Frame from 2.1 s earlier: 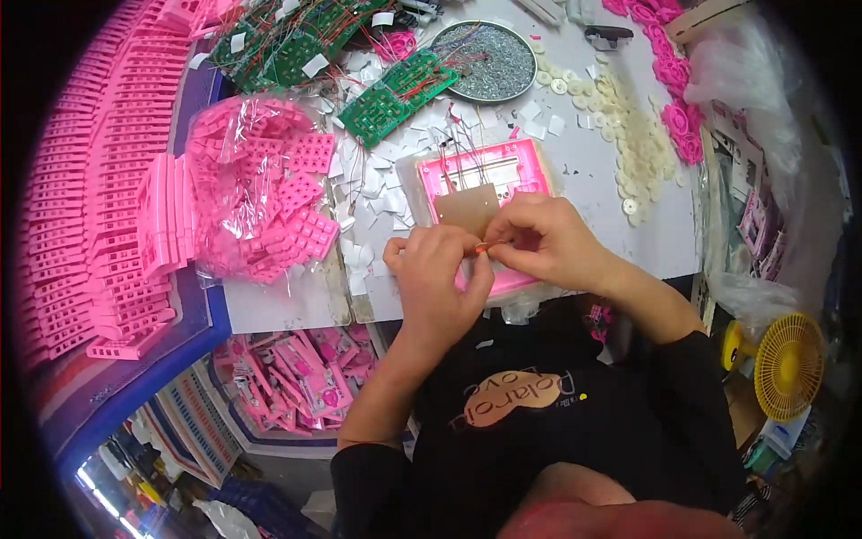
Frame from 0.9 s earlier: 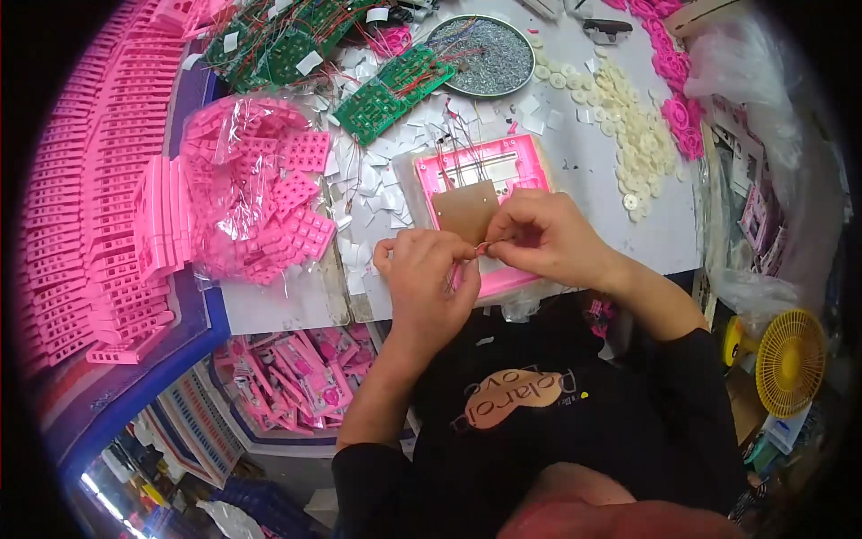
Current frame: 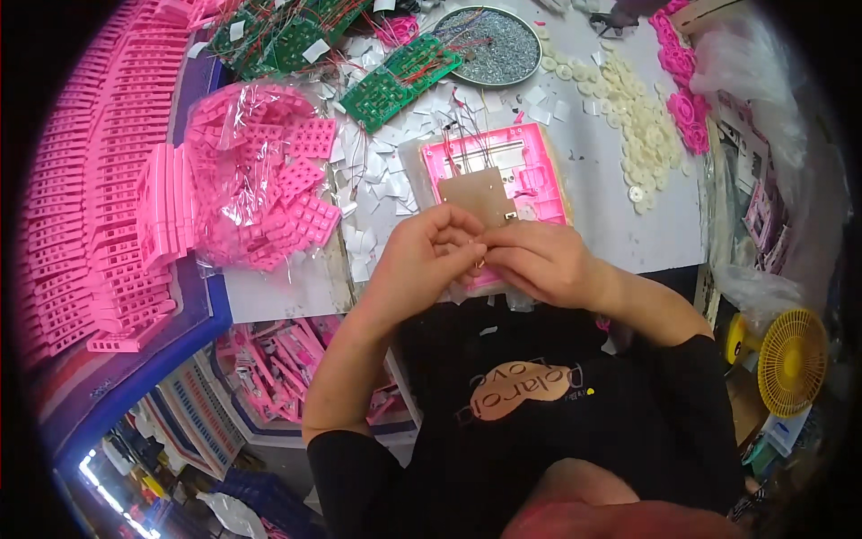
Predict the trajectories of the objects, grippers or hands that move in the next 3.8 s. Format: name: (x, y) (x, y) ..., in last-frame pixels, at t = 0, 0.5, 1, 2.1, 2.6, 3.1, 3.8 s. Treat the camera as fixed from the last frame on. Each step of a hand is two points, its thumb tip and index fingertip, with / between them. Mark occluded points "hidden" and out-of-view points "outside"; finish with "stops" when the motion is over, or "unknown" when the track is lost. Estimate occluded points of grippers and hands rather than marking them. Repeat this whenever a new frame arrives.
left hand: (479, 245)/(480, 236) (479, 257)/(476, 227) (476, 248)/(477, 231) (437, 290)/(431, 283) (444, 249)/(443, 233) (474, 263)/(474, 250) (516, 281)/(526, 269)
right hand: (498, 266)/(493, 254) (504, 256)/(503, 244) (507, 269)/(497, 257) (502, 275)/(484, 246) (520, 280)/(480, 257) (517, 246)/(494, 220) (559, 268)/(559, 253)

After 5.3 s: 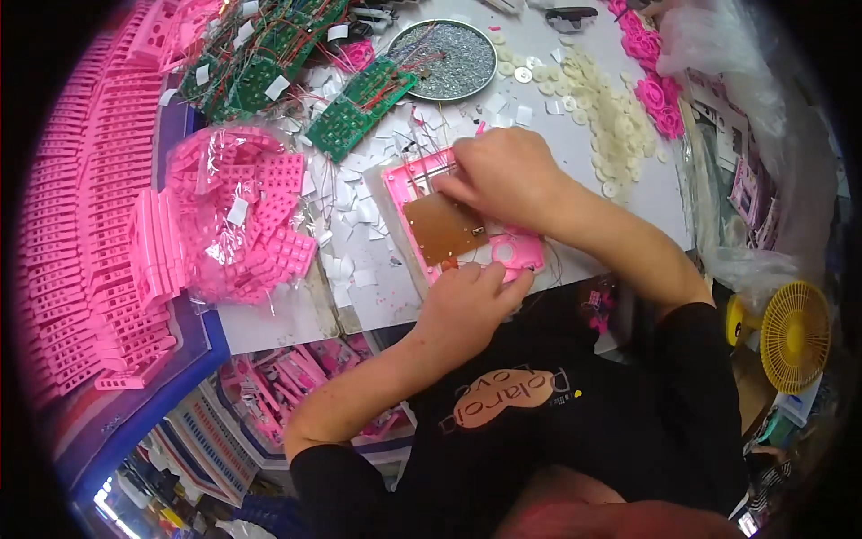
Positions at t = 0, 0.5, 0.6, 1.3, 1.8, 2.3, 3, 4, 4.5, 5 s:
bundle of thin wires: (424, 164) (419, 176) (422, 174) (439, 176) (429, 181) (429, 181) (426, 180) (438, 174) (443, 172) (454, 174)
left hand: (498, 302)/(521, 277) (409, 166)/(398, 156) (410, 173)/(403, 156) (416, 178)/(411, 173) (417, 183)/(404, 166) (418, 171)/(422, 169) (418, 160)/(431, 160) (415, 210)/(412, 201) (417, 173)/(404, 146) (444, 176)/(442, 170)
right hand: (458, 178)/(475, 175) (460, 222)/(433, 201) (459, 158)/(422, 139) (475, 190)/(479, 181) (442, 178)/(435, 164) (455, 183)/(440, 171) (445, 176)/(446, 167) (464, 168)/(469, 159) (463, 172)/(467, 164) (474, 203)/(474, 195)

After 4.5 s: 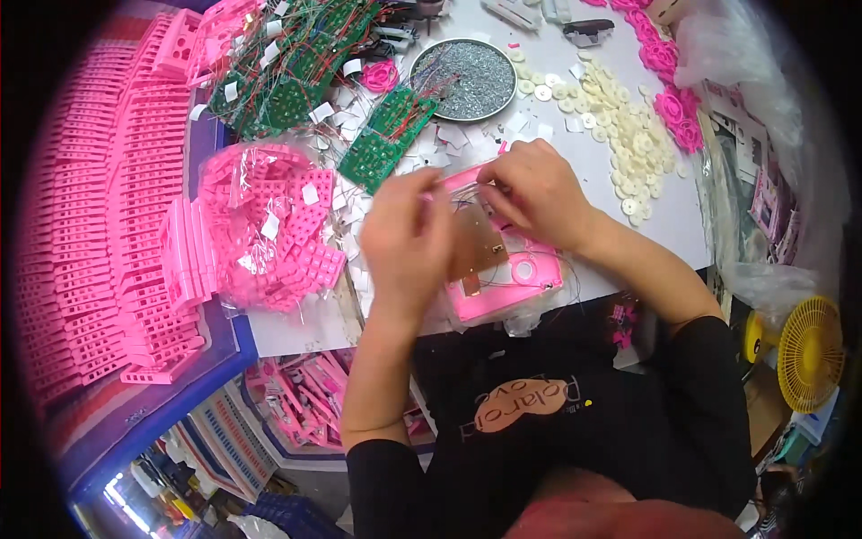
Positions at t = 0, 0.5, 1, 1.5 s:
bundle of thin wires: (466, 193) (477, 195) (485, 196) (492, 196)
left hand: (442, 193)/(429, 166) (468, 195)/(467, 189) (490, 215)/(486, 208) (479, 198)/(470, 193)
right hand: (486, 191)/(491, 183) (497, 221)/(498, 214) (520, 233)/(518, 226) (503, 213)/(505, 201)

